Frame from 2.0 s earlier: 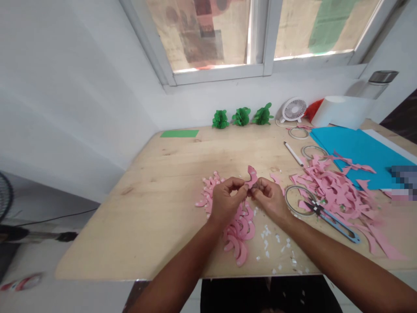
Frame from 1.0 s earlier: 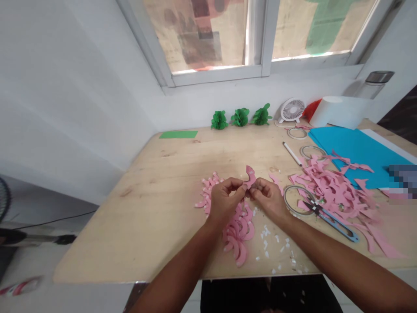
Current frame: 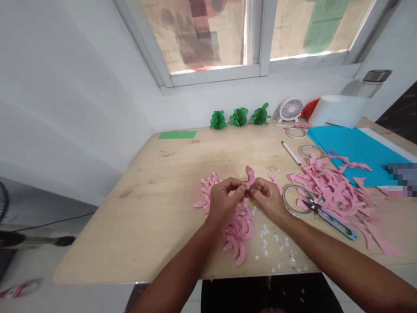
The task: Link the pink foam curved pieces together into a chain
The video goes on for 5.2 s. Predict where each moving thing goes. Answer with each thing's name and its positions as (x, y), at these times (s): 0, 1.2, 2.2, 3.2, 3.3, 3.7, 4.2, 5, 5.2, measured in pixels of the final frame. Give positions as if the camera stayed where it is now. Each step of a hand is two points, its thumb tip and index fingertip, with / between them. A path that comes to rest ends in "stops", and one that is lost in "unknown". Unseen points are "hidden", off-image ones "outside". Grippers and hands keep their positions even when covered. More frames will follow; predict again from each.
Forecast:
pink curved foam chain: (250, 178) (252, 180) (242, 181) (244, 192) (243, 194) (242, 196) (243, 198) (247, 189) (246, 188)
left hand: (246, 188)/(246, 190) (244, 188)/(247, 186) (239, 182)/(238, 184) (242, 182)/(244, 182) (241, 182)/(243, 183) (242, 184)/(242, 187) (245, 185)/(244, 189) (244, 188)/(248, 185) (244, 188)/(247, 187)

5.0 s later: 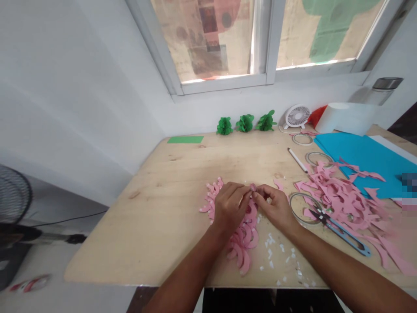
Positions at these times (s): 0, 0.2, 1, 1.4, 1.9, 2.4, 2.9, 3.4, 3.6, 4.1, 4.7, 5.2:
pink curved foam chain: (252, 196) (252, 195) (252, 196) (252, 196) (252, 196) (251, 197) (252, 196) (251, 197) (251, 198) (259, 193) (264, 189) (259, 183)
left hand: (249, 194)/(254, 192) (249, 194)/(253, 193) (249, 192)/(252, 193) (248, 192)/(251, 193) (249, 193)/(252, 192) (248, 192)/(252, 193) (249, 193)/(253, 192) (247, 193)/(250, 196) (245, 192)/(248, 192) (242, 191)/(246, 190) (258, 205)/(260, 192) (254, 196)/(253, 189)
right hand: (254, 194)/(259, 204) (254, 196)/(255, 203) (254, 196)/(256, 204) (253, 196)/(258, 205) (253, 193)/(258, 203) (253, 195)/(260, 206) (253, 192)/(260, 202) (252, 194)/(257, 203) (252, 194)/(255, 202) (263, 183)/(262, 188) (269, 178)/(267, 183) (261, 185)/(262, 193)

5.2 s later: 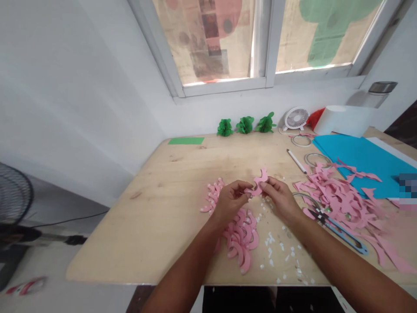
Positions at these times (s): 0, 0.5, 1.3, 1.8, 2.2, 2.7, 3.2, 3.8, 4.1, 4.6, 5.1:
pink curved foam chain: (259, 183) (262, 178) (259, 181) (260, 181) (260, 184) (260, 186) (261, 186) (256, 180) (252, 186) stops
left hand: (254, 196)/(254, 189) (242, 188)/(245, 187) (252, 196)/(253, 189) (251, 198)/(255, 191) (253, 199)/(254, 193) (253, 203)/(252, 197) (253, 203)/(253, 197) (250, 195)/(251, 185) (246, 187)/(249, 188) (247, 191)/(247, 194) (248, 188)/(249, 189)
right hand: (261, 184)/(262, 192) (261, 184)/(266, 192) (260, 184)/(260, 192) (261, 185)/(260, 193) (261, 186)/(259, 191) (262, 188)/(258, 188) (263, 187)/(256, 187) (257, 191)/(255, 193) (253, 196)/(255, 200) (250, 197)/(260, 204) (251, 195)/(260, 202)

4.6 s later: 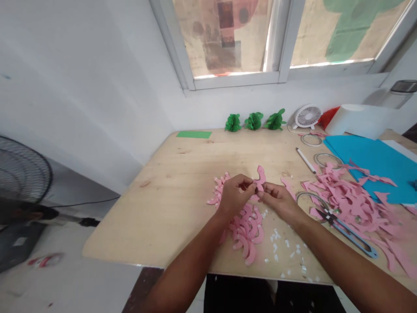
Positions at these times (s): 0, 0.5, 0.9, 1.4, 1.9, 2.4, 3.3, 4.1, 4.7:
pink curved foam chain: (259, 183) (261, 180) (267, 176) (267, 175) (270, 175) (271, 174) (268, 177) stops
right hand: (258, 192)/(268, 200) (259, 191)/(268, 198) (264, 185)/(266, 193) (262, 187)/(262, 190) (264, 185)/(266, 193) (264, 186)/(266, 193) (263, 187)/(271, 198) (263, 187)/(269, 198) (263, 187)/(265, 196)

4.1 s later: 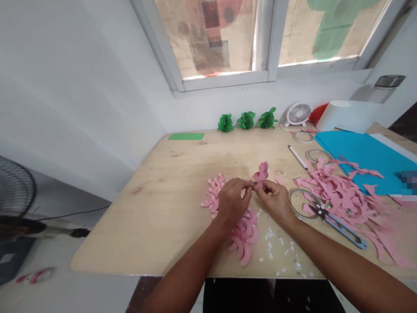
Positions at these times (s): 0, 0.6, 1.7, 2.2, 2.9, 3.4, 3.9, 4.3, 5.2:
right hand: (255, 187)/(262, 197) (255, 187)/(257, 195) (255, 189)/(258, 196) (256, 186)/(261, 197) (256, 184)/(260, 194) (256, 185)/(260, 193) (255, 186)/(257, 192) (255, 186)/(257, 193) (254, 191)/(252, 190)

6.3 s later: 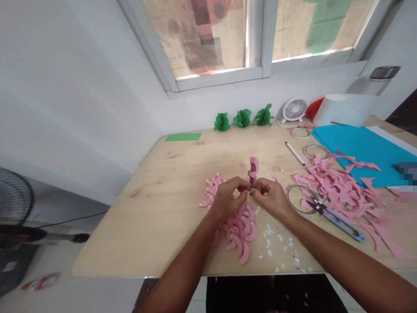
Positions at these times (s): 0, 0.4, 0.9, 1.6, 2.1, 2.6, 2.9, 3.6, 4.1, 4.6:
pink curved foam chain: (253, 173) (253, 171) (249, 169) (248, 169) (249, 170) (253, 174) (254, 173) (247, 179) (244, 180) (252, 174)
left hand: (245, 192)/(251, 189) (244, 188)/(249, 184) (242, 185)/(243, 180) (242, 183)/(241, 180) (242, 185)/(242, 180) (246, 188)/(246, 183) (246, 187)/(246, 182) (242, 182)/(244, 178) (239, 183)/(240, 184) (227, 173)/(229, 171)
right hand: (253, 191)/(254, 194) (255, 190)/(251, 189) (257, 184)/(254, 190) (254, 186)/(248, 185) (251, 187)/(249, 188) (254, 184)/(253, 185) (254, 183)/(254, 186) (248, 189)/(249, 194) (245, 191)/(250, 196) (252, 182)/(253, 187)

